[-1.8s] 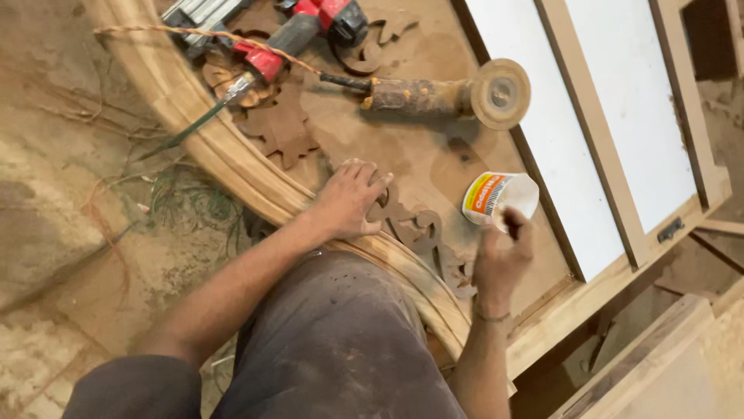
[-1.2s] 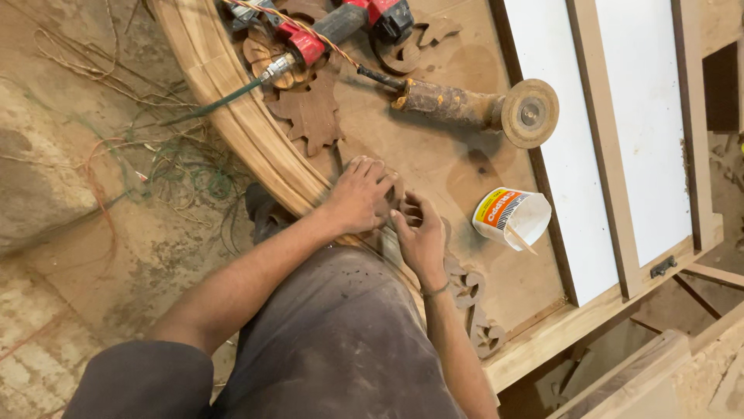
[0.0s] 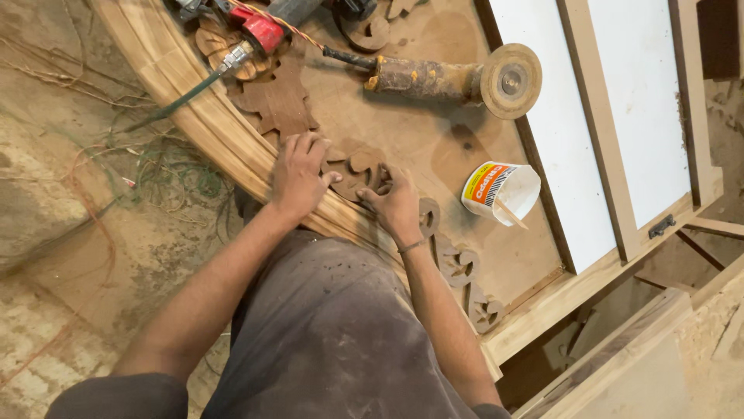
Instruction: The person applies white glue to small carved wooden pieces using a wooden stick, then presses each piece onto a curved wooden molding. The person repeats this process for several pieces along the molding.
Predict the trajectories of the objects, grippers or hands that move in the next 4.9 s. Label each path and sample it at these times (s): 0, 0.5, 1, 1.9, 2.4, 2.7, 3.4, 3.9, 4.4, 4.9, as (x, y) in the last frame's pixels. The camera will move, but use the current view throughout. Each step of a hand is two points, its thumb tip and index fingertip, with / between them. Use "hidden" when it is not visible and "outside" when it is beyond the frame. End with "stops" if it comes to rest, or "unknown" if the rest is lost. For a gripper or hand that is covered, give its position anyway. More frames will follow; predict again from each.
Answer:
flat wooden glue stick: (510, 214) (510, 214) (510, 214) (510, 214) (510, 214) (510, 214) (510, 214) (502, 197) (521, 190) (541, 183)
carved wooden scroll piece: (425, 216) (425, 216) (425, 216) (425, 216) (425, 216) (425, 216) (403, 191) (366, 254) (366, 229) (373, 204)
left hand: (345, 175)/(333, 135) (345, 177)/(327, 134) (345, 166)/(329, 129) (340, 163)/(312, 116) (329, 159)/(308, 113) (365, 179)/(355, 138) (385, 173)/(390, 166) (376, 242)/(377, 214) (361, 241)/(366, 202) (366, 174)/(397, 170)
right hand: (354, 188)/(380, 158) (347, 182)/(376, 150) (362, 156)/(376, 145) (353, 172)/(374, 153) (412, 217)/(446, 186) (394, 217)/(428, 188) (401, 222)/(435, 193) (500, 201)/(517, 197) (500, 197)/(500, 191) (549, 192)/(550, 184)

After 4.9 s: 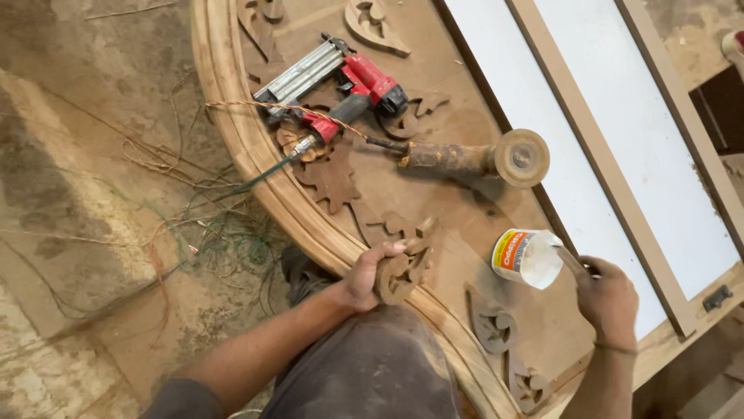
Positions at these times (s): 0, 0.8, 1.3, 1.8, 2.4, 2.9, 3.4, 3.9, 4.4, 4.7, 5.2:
flat wooden glue stick: (570, 260) (496, 261) (474, 262) (447, 278) (425, 262) (416, 252) (449, 278) (420, 268) (437, 282) (451, 272) (486, 235)
carved wooden scroll piece: (403, 267) (440, 264) (427, 260) (427, 236) (431, 219) (423, 222) (424, 223) (429, 224) (430, 211) (434, 208) (444, 245)
left hand: (400, 244)/(427, 243) (408, 233)/(462, 251) (406, 228)/(453, 244) (394, 215)/(439, 226) (406, 198)/(438, 201) (396, 199)/(433, 204) (395, 199)/(436, 203) (401, 206)/(433, 208) (400, 198)/(430, 190) (401, 199)/(427, 179) (411, 220)/(456, 221)
right hand: (579, 269)/(580, 261) (510, 281)/(512, 271) (485, 282)/(486, 272) (459, 301)/(460, 286) (441, 286)/(442, 273) (429, 284)/(430, 268) (463, 303)/(465, 289) (430, 289)/(433, 277) (444, 304)/(448, 288) (458, 292)/(462, 275) (500, 261)/(505, 244)

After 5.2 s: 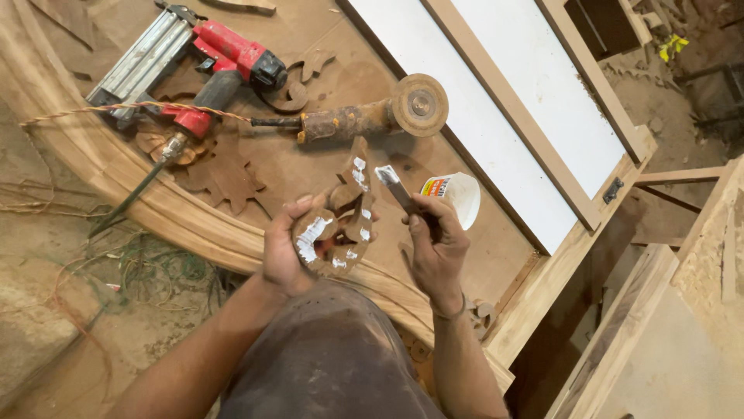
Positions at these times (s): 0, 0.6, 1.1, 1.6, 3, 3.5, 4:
flat wooden glue stick: (399, 192) (436, 216) (457, 215) (458, 226) stops
carved wooden scroll piece: (341, 221) (337, 232) (346, 229) (365, 232) (371, 237) (370, 237) (379, 247)
left hand: (307, 200)/(359, 188) (297, 197)/(355, 201) (344, 229)/(331, 204) (387, 221)/(360, 227) (347, 222)/(343, 215) (346, 222)/(346, 218) (360, 232)/(365, 214)
right hand: (414, 216)/(415, 198) (445, 235)/(448, 218) (468, 225)/(476, 210) (373, 264)/(393, 232) (359, 253)/(383, 218) (356, 255)/(377, 223) (412, 256)/(437, 235)

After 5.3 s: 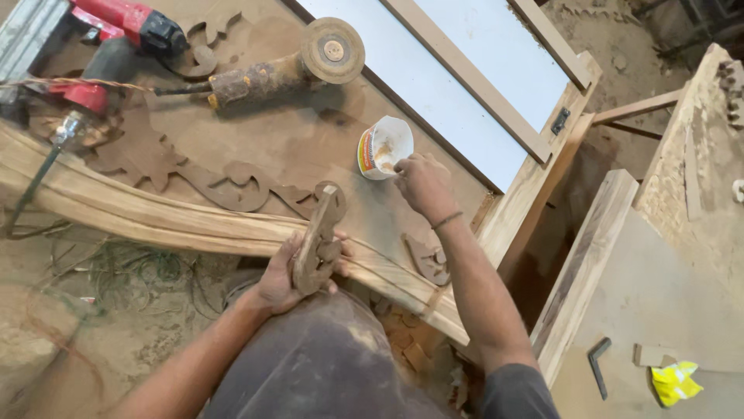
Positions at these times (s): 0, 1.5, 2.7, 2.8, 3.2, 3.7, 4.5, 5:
flat wooden glue stick: (392, 168) (333, 161) (318, 168) (302, 168) (291, 188) (260, 196) (231, 160) (261, 182)
carved wooden scroll piece: (319, 241) (259, 179) (239, 165) (235, 163) (230, 150) (233, 143) (232, 125) (234, 123)
left hand: (292, 235)/(340, 237) (231, 177)/(260, 150) (206, 161)/(248, 134) (204, 156)/(246, 134) (198, 137)/(241, 117) (192, 123)/(238, 107) (175, 119)/(228, 98) (203, 126)/(223, 95)
right hand: (393, 178)/(394, 169) (354, 183)/(346, 170) (345, 192)/(340, 173) (337, 199)/(331, 180) (323, 212)/(314, 196) (298, 224)/(288, 206) (259, 207)/(250, 177) (289, 223)/(280, 196)

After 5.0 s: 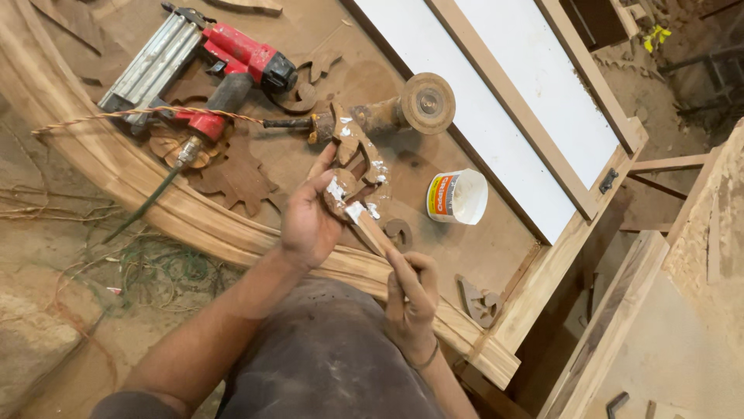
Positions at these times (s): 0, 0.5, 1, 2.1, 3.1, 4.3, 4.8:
flat wooden glue stick: (372, 230) (386, 227) (406, 204) (387, 231) (409, 186) (468, 210) (464, 215)
carved wooden scroll piece: (353, 172) (351, 178) (359, 191) (349, 176) (368, 223) (369, 248) (434, 292)
left hand: (327, 172)/(340, 141) (323, 179)/(334, 142) (325, 188)/(341, 153) (323, 185)/(337, 145) (340, 212)/(365, 188) (351, 237)/(368, 222) (412, 273)/(428, 270)
right hand: (392, 271)/(391, 247) (415, 264)/(413, 243) (436, 237)/(432, 221) (411, 263)/(406, 244) (442, 221)/(438, 202) (477, 224)/(491, 210) (470, 281)/(438, 254)

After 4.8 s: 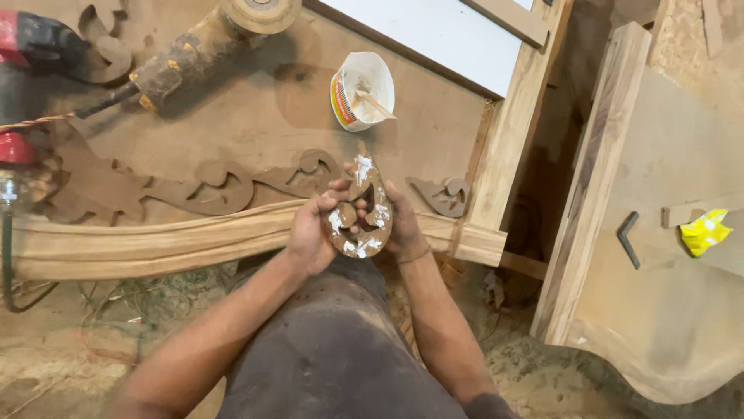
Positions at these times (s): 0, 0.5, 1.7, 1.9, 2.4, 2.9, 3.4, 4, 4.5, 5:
carved wooden scroll piece: (360, 209) (370, 174) (363, 172) (364, 172) (380, 179) (369, 172) (368, 172) (379, 180) stops
carved wooden scroll piece: (443, 196) (443, 196) (443, 196) (443, 196) (443, 196) (443, 196) (443, 196) (435, 188) (446, 186) (315, 205)
left hand: (332, 199)/(350, 187) (318, 177)/(300, 156) (326, 171)/(304, 149) (327, 172)/(305, 150) (330, 170)/(308, 150) (329, 170)/(307, 149) (331, 170)/(307, 148) (333, 170)/(312, 151) (383, 203)/(368, 175) (315, 214)/(326, 191)
right hand: (388, 182)/(346, 166) (371, 190)/(370, 155) (353, 191)/(355, 159) (354, 190)/(355, 158) (388, 179)/(398, 148) (367, 193)/(379, 159) (368, 193)/(376, 167) (430, 202)/(445, 174) (451, 191)/(439, 178) (380, 129)/(382, 104)

